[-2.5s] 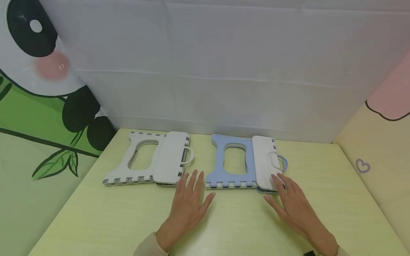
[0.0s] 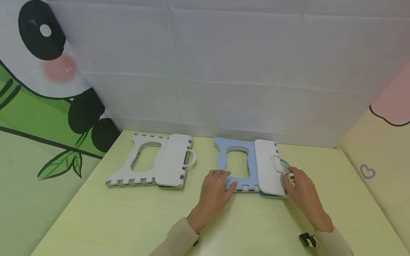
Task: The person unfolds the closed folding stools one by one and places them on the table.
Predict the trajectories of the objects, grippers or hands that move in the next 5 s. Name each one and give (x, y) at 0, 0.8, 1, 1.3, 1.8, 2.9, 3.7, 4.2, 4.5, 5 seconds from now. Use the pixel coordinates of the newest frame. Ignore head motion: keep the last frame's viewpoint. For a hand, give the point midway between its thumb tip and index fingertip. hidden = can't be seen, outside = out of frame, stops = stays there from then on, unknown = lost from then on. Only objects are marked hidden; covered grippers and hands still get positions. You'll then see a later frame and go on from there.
left hand: (227, 178) (235, 179) (236, 180) (238, 181) (240, 183) (238, 185) (236, 185) (237, 186) stops
right hand: (279, 173) (280, 170) (280, 169) (280, 167) (280, 167) (280, 168) (280, 169) (280, 168) (281, 167) (285, 164)

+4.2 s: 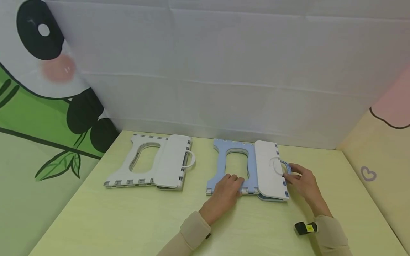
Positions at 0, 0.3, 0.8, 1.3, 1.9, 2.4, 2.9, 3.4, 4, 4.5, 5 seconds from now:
blue and white folding stool: (253, 168) (253, 168) (256, 168) (258, 167) (260, 166) (262, 165) (264, 165) (265, 164) (268, 163) stops
left hand: (236, 187) (237, 188) (239, 188) (240, 188) (242, 188) (243, 189) (245, 189) (247, 190) (248, 190) stops
right hand: (280, 170) (281, 169) (284, 166) (287, 164) (290, 161) (294, 158) (297, 157) (300, 156) (303, 154) (305, 154) (307, 153)

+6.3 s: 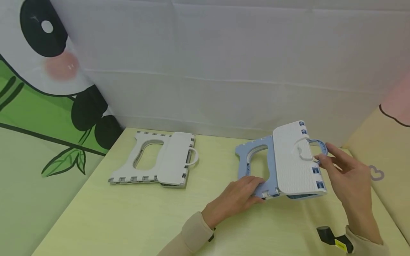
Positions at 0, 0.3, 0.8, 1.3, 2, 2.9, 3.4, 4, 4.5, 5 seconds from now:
left hand: (258, 191) (259, 191) (261, 192) (261, 192) (263, 192) (265, 192) stops
right hand: (316, 151) (317, 150) (319, 148) (317, 147) (317, 145) (316, 141) (312, 139) (309, 136) (302, 134) (297, 132)

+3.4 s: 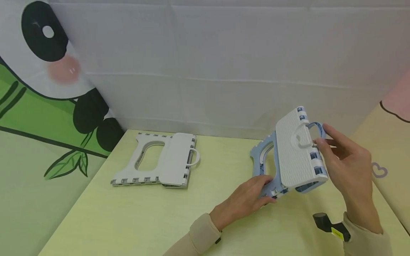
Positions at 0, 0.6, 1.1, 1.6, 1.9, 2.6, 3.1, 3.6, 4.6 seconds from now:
right hand: (314, 135) (311, 132) (303, 130) (298, 128) (296, 127) (290, 126) (290, 126) (293, 132) (294, 148)

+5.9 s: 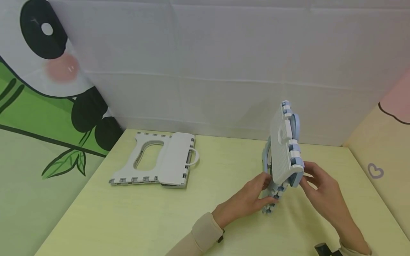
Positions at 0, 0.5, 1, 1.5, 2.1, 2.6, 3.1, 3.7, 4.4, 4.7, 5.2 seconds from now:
right hand: (289, 171) (286, 175) (281, 178) (278, 183) (274, 188) (271, 189) (269, 190) (269, 191) (271, 190) stops

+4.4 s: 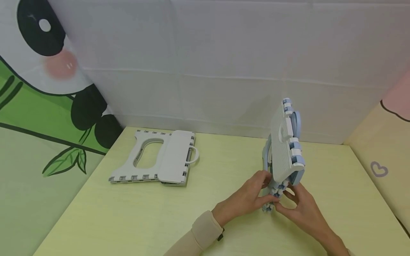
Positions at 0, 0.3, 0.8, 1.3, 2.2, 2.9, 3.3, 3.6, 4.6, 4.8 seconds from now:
left hand: (269, 189) (269, 189) (269, 189) (268, 190) (265, 188) (264, 187) (263, 187) (262, 186) (259, 186) (258, 185)
right hand: (271, 188) (272, 188) (273, 188) (274, 188) (277, 190) (280, 189) (281, 189) (282, 190) (285, 188) (286, 188)

